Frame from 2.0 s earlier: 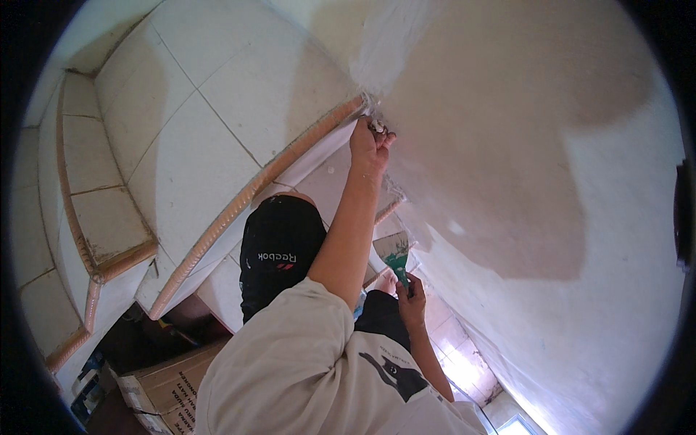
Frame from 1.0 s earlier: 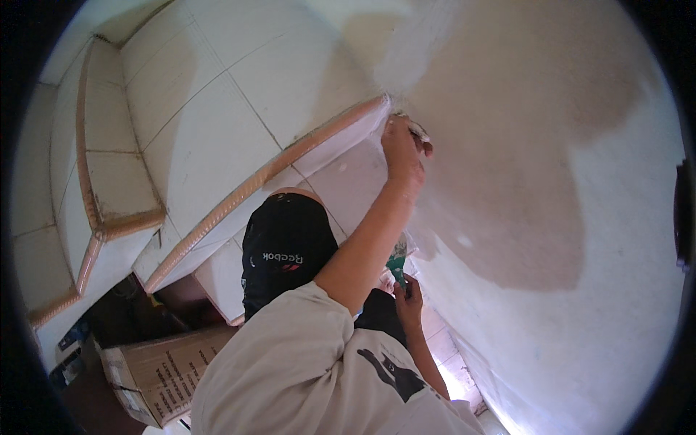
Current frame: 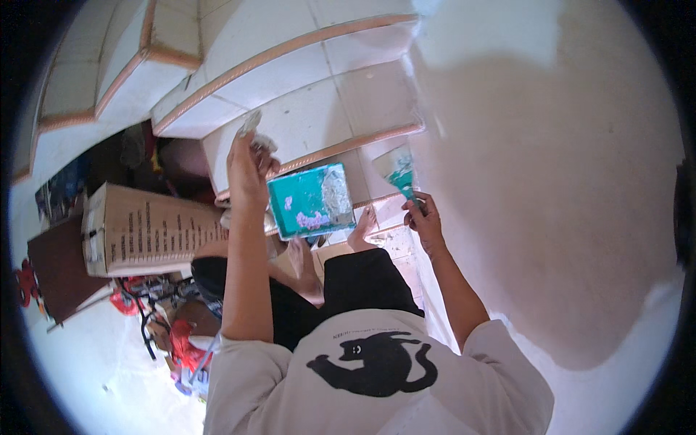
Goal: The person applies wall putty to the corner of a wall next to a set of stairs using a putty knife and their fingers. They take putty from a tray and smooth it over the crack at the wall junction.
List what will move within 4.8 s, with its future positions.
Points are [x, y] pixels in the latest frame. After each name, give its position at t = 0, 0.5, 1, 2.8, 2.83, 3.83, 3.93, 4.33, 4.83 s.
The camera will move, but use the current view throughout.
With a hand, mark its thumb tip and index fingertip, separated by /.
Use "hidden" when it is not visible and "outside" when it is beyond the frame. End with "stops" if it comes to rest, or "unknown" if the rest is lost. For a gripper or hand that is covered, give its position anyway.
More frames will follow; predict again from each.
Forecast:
green putty knife: [402, 179] [408, 130] [399, 98] [399, 73] [401, 71] [403, 63] [403, 61] [410, 58] [413, 49]
left hand: [248, 132]/[258, 131] [163, 146]/[175, 119] [211, 24]/[228, 13] [215, 26]/[222, 28] [216, 25]/[222, 28] [210, 38]/[224, 36] [211, 38]/[224, 35] [216, 45]/[229, 31] [213, 45]/[224, 40]
right hand: [409, 202]/[411, 195] [406, 148]/[410, 145] [397, 107]/[399, 107] [407, 76]/[401, 81] [407, 76]/[402, 80] [412, 69]/[405, 76] [412, 67]/[406, 74] [419, 64]/[414, 69] [423, 55]/[417, 60]

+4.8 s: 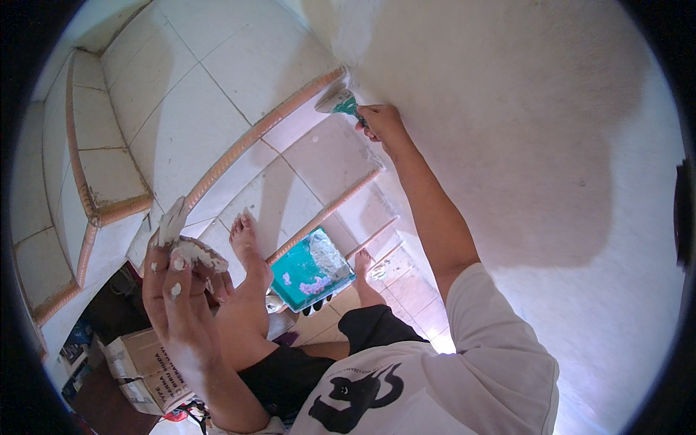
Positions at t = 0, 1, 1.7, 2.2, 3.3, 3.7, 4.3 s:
green putty knife: [347, 105] [352, 96] [360, 142] [336, 135] [335, 116] [338, 110] [328, 127]
left hand: [178, 262]/[179, 234] [183, 244]/[191, 219] [170, 249]/[179, 213] [164, 256]/[174, 226] [153, 243]/[158, 214] [151, 247]/[153, 223] [155, 240]/[162, 209]
right hand: [359, 109]/[355, 114] [364, 98]/[362, 108] [374, 169]/[367, 174] [329, 141]/[326, 143] [327, 117]/[320, 117] [326, 111]/[318, 112] [313, 139]/[306, 142]

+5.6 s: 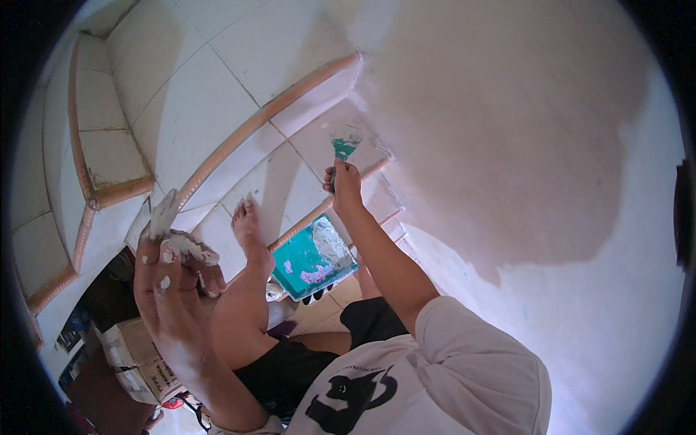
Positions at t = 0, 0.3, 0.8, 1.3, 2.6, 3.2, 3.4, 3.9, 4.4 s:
green putty knife: [344, 149] [356, 140] [352, 112] [371, 152] [387, 253] [390, 249] [391, 248] [394, 249] [398, 259]
left hand: [164, 254]/[168, 221] [179, 253]/[182, 222] [191, 248]/[194, 214] [254, 215]/[245, 192] [353, 93]/[353, 96] [354, 81]/[354, 84] [355, 78]/[354, 80] [361, 70]/[363, 71] [356, 107]/[359, 109]
right hand: [337, 160]/[333, 165] [359, 152]/[363, 155] [356, 120]/[361, 128] [378, 169]/[382, 165] [398, 270]/[401, 261] [400, 267]/[404, 259] [401, 265]/[405, 257] [403, 265]/[406, 258] [399, 271]/[404, 264]

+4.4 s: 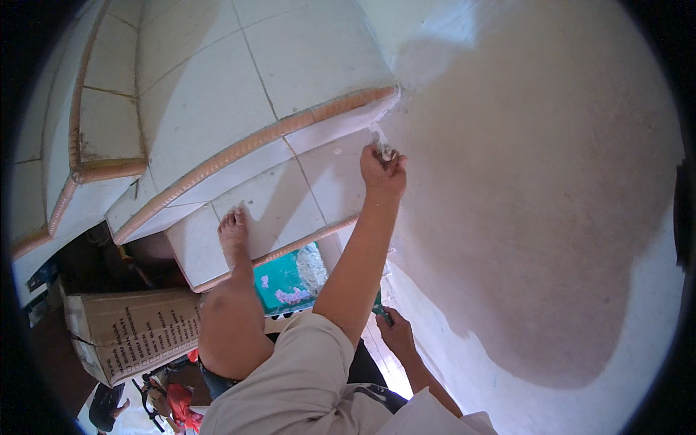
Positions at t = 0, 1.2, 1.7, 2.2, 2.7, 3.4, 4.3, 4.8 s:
green putty knife: [380, 306] [376, 299] [379, 301] [384, 304] [374, 295] [372, 298] [382, 292] [385, 214]
left hand: [377, 144]/[380, 148] [377, 127]/[378, 131] [385, 111]/[384, 114] [396, 117]/[396, 124] [373, 138]/[373, 145] [341, 169]/[344, 177] [318, 266]/[324, 273] [303, 295]/[307, 280]
right hand: [378, 318]/[384, 311] [377, 313]/[382, 306] [379, 313]/[385, 306] [383, 312]/[388, 305] [379, 311]/[384, 305] [380, 317]/[382, 310] [387, 310]/[391, 302] [392, 228]/[399, 216]

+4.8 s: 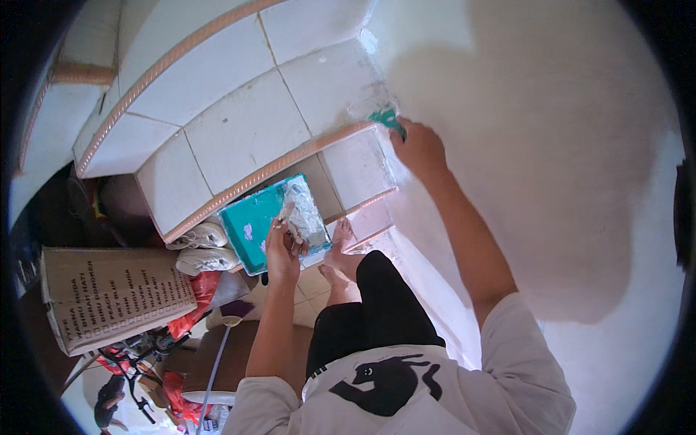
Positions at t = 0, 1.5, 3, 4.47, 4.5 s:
green putty knife: [384, 117] [335, 210] [333, 212] [359, 222] [366, 221]
left hand: [284, 221]/[290, 204] [306, 280]/[310, 274] [317, 254]/[327, 232] stops
right hand: [394, 132]/[401, 122] [353, 213]/[346, 200] [352, 217]/[342, 207] [373, 222]/[379, 226] [376, 222]/[382, 226]

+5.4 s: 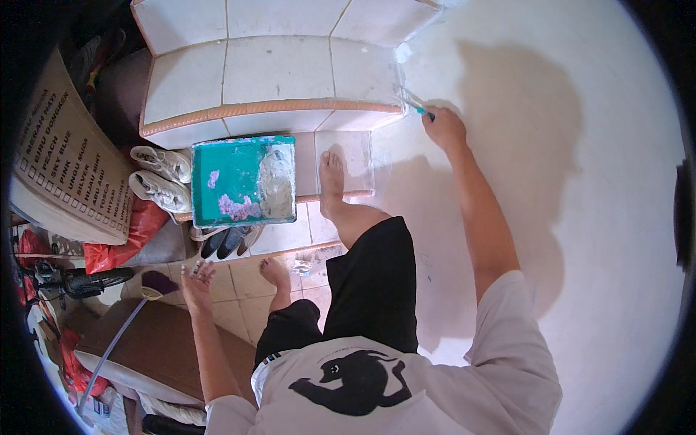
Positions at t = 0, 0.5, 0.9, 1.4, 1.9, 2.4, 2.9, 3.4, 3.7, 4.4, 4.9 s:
green putty knife: [414, 105] [403, 86] [407, 94] [412, 109] [409, 95] [415, 100] [420, 76] [422, 82] [422, 89] [423, 81] [411, 80]
left hand: [183, 266]/[193, 260] [204, 306]/[202, 309] [205, 301]/[201, 302] [205, 291]/[208, 293] [200, 298]/[201, 300] [204, 289]/[201, 291] [209, 296]/[210, 298] [211, 293]/[207, 294] [210, 295]/[206, 295] [218, 291]/[213, 291] [216, 291]/[212, 291]
right hand: [426, 116]/[427, 111] [416, 88]/[417, 87] [417, 99]/[417, 94] [425, 114]/[426, 109] [419, 100]/[421, 97] [427, 106]/[429, 105] [429, 77]/[432, 79] [434, 84]/[435, 85] [433, 89]/[435, 91] [434, 80]/[436, 83] [423, 78]/[424, 78]

